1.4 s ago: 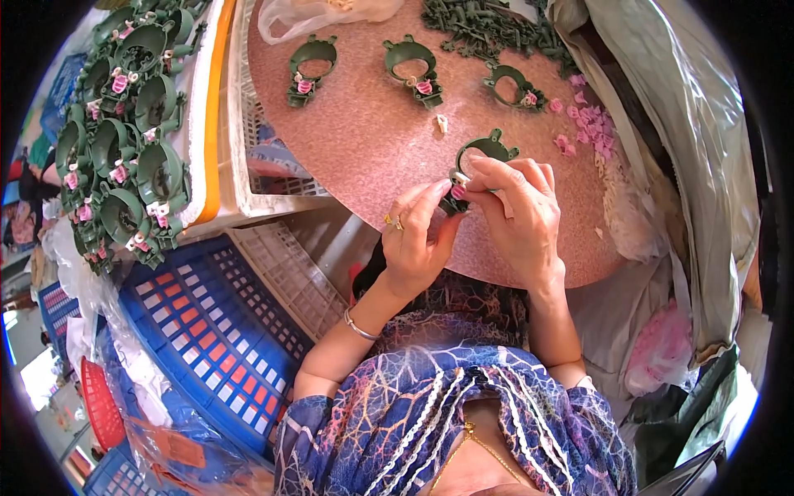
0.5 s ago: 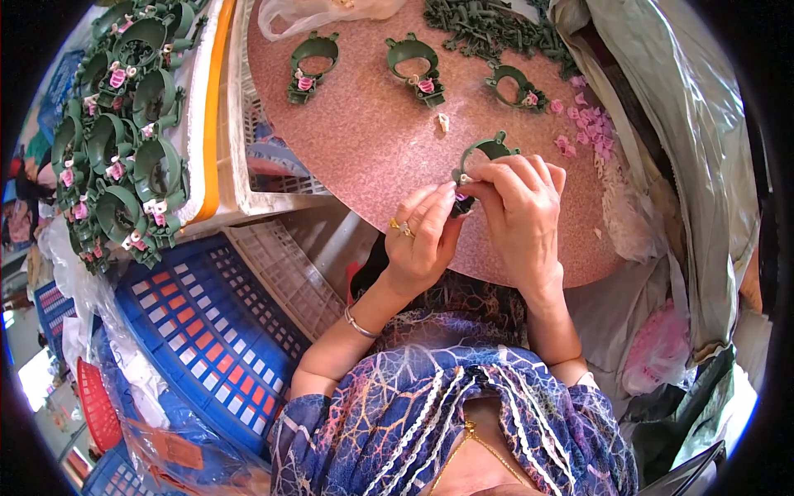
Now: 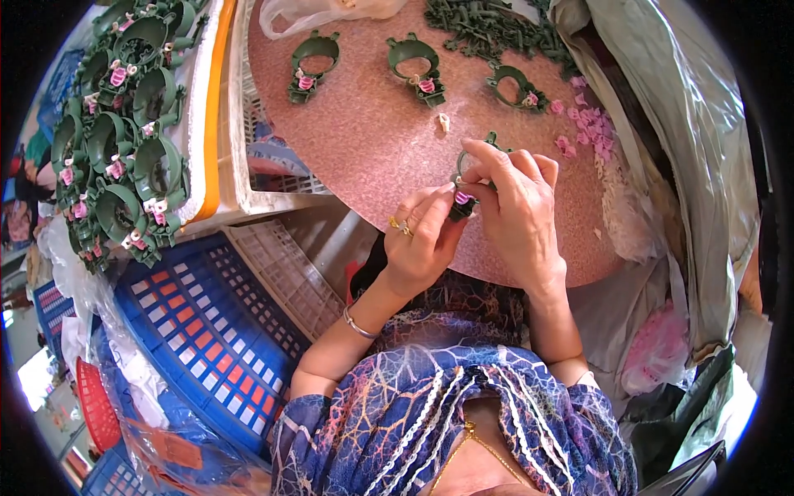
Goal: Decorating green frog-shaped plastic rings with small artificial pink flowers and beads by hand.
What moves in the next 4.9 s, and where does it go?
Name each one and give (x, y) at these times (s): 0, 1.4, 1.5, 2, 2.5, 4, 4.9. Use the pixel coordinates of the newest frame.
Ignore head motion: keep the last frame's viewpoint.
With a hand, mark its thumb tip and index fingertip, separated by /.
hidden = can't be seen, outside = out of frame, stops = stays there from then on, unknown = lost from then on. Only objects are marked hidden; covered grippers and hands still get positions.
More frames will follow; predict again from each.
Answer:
green frog-shaped plastic ring with pink flower: (473, 171) (482, 178) (484, 179) (437, 224) (425, 232) (435, 244) (435, 255)
left hand: (465, 214)/(450, 192) (457, 221)/(464, 204) (455, 218)/(474, 201) (393, 247)/(409, 239) (387, 250)/(403, 253) (441, 257)/(422, 229) (452, 254)/(430, 225)
right hand: (479, 183)/(469, 146) (479, 193)/(498, 157) (487, 192)/(503, 156) (515, 195)/(534, 155) (462, 210)/(464, 185) (426, 212)/(435, 194) (419, 184)/(403, 139)

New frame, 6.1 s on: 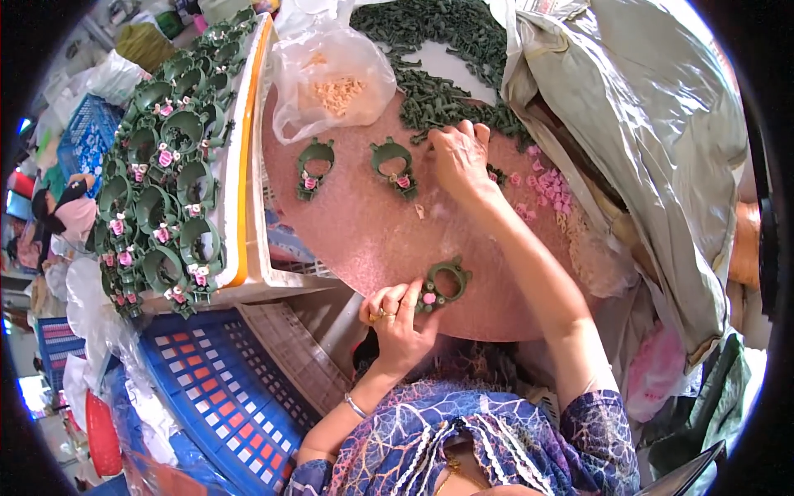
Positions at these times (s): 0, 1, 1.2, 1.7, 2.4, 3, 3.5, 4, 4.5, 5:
green frog-shaped plastic ring with pink flower: (442, 285) (448, 284) (449, 286) (451, 285) (446, 269) (441, 271) (441, 274) (445, 278) (434, 273) (448, 266)
small green plastic limb: hidden (472, 303) (465, 304) (462, 298) (456, 282) (453, 285) (457, 288) (460, 286) hidden hidden
small green plastic limb: hidden hidden hidden hidden hidden (454, 250) (452, 267) hidden hidden hidden
left hand: (437, 309)/(420, 281) (438, 310)/(427, 284) (442, 310)/(430, 282) (445, 314)/(432, 285) (440, 299)/(428, 270) (438, 298)/(426, 273) (442, 302)/(428, 275) (445, 303)/(432, 279) (445, 306)/(425, 281) (436, 291)/(437, 265)
right hand: (443, 159)/(439, 149) (467, 311)/(471, 298) (461, 311)/(465, 295) (456, 304)/(469, 290) (437, 140)/(436, 131) (454, 248)/(453, 238) (445, 277)/(451, 267) (441, 267)/(445, 249) (431, 239)/(410, 210) (487, 193)/(499, 156)

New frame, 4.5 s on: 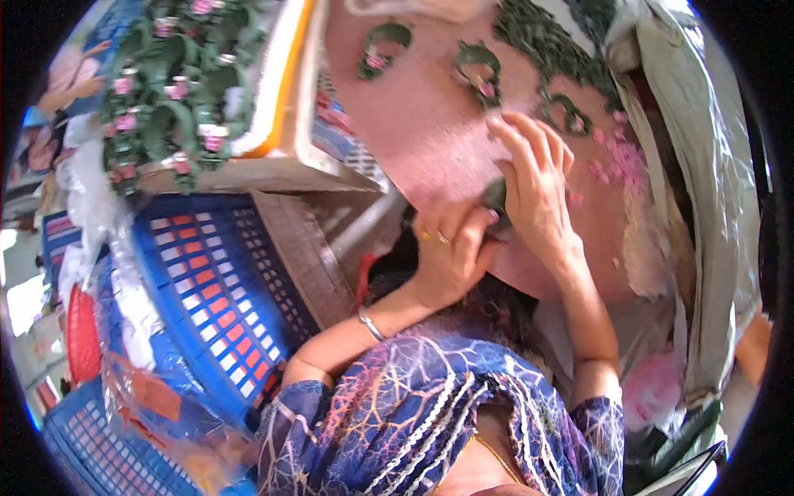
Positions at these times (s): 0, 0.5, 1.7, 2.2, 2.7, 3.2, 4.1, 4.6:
green frog-shaped plastic ring with pink flower: (480, 72) (480, 72) (480, 72) (478, 72) (456, 114) (496, 121) (481, 118) (493, 131)
small beige plastic piece: (502, 129) (502, 129) (502, 129) (506, 135) (510, 142) (515, 150) (523, 148) hidden
left hand: (495, 242)/(486, 207) (489, 222)/(501, 194) unknown
right hand: (505, 163)/(495, 123) (580, 139)/(605, 108) (583, 125)/(592, 111) (592, 130)/(597, 116) (505, 151)/(500, 135) (519, 160)/(521, 145) (523, 160)/(533, 137) (590, 157)/(589, 138)

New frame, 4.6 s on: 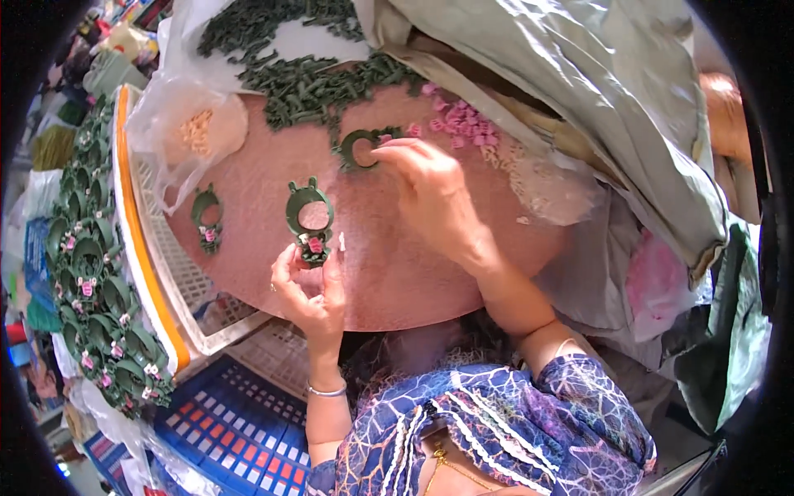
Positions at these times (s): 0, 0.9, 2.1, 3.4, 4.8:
green frog-shaped plastic ring with pink flower: (311, 222) (390, 229) (356, 233) (345, 234) (363, 232)
left hand: (326, 258)/(292, 247) (391, 263)/(369, 242) (375, 267)/(350, 261) (366, 266)/(340, 264) (376, 272)/(350, 262)
right hand: (403, 166)/(385, 154) (489, 156)/(487, 144) (379, 248)/(383, 239) (384, 249)/(383, 243) (362, 238)/(394, 157)

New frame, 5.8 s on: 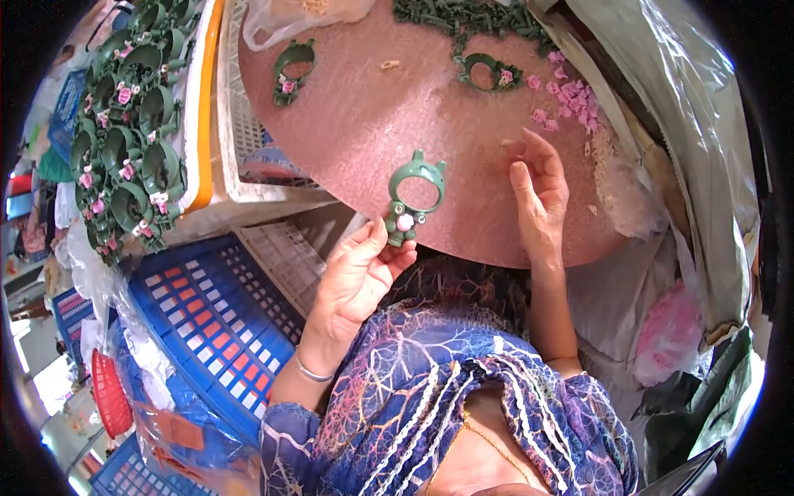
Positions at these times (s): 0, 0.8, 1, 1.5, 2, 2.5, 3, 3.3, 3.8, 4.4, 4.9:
green frog-shaped plastic ring with pink flower: (414, 197) (405, 245) (422, 215) (424, 197) (435, 183) (442, 179) (446, 180) stops
small green plastic limb: hidden hidden hidden hidden hidden (466, 65) (472, 191) (483, 204) (471, 203) (458, 198) (461, 192)
left hand: (375, 222)/(391, 217) (385, 245)/(396, 243) (409, 246)/(390, 230) (433, 211)/(404, 184) (433, 206)/(410, 179) (439, 206)/(413, 180) (442, 211)/(419, 178) (443, 211)/(420, 178) (447, 212)/(423, 178) (445, 216)/(427, 180) (450, 208)/(427, 174)
right hand: (510, 163)/(520, 131) (384, 194)/(365, 164) (394, 157)/(372, 118) (418, 128)/(397, 92) (423, 26)/(422, 4) (462, 72)/(456, 59) (475, 203)/(476, 180) (490, 193)/(483, 188) (477, 211)/(481, 200) (464, 199)/(467, 184) (508, 40)/(496, 31)

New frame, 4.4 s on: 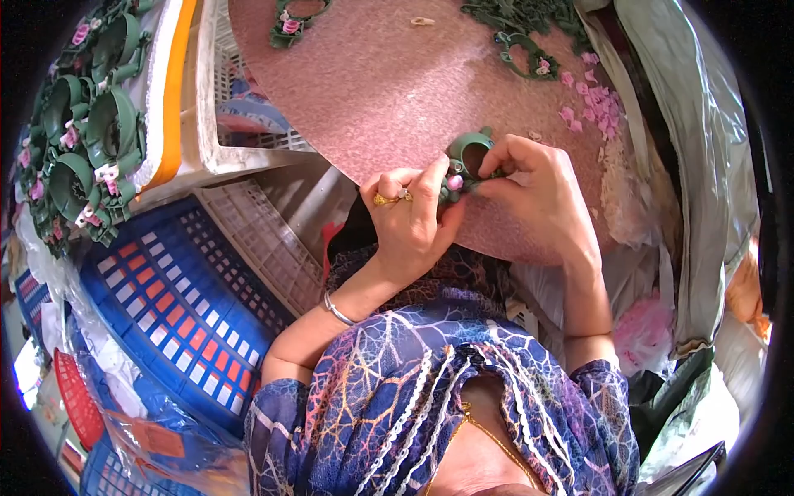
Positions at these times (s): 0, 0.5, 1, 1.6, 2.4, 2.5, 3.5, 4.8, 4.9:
green frog-shaped plastic ring with pink flower: (466, 161) (467, 163) (470, 163) (465, 167) (462, 169) (462, 169) (464, 167) (110, 59) hidden
small green plastic limb: hidden hidden (575, 53) (487, 151) (469, 153) (470, 152) hidden hidden hidden
left hand: (454, 199)/(448, 161) (459, 191)/(449, 154) (453, 191)/(441, 156) (461, 192)/(443, 155) (459, 193)/(444, 157) (459, 193)/(444, 156) (463, 193)/(446, 155) (98, 138)/(131, 86) unknown
right hand: (483, 187)/(489, 171) (564, 35)/(552, 21) (567, 61)/(570, 48) (499, 165)/(481, 145) (474, 159)/(470, 145) (474, 158)/(472, 144) (474, 143)/(462, 134) (516, 76)/(511, 64) (512, 79)/(506, 67)

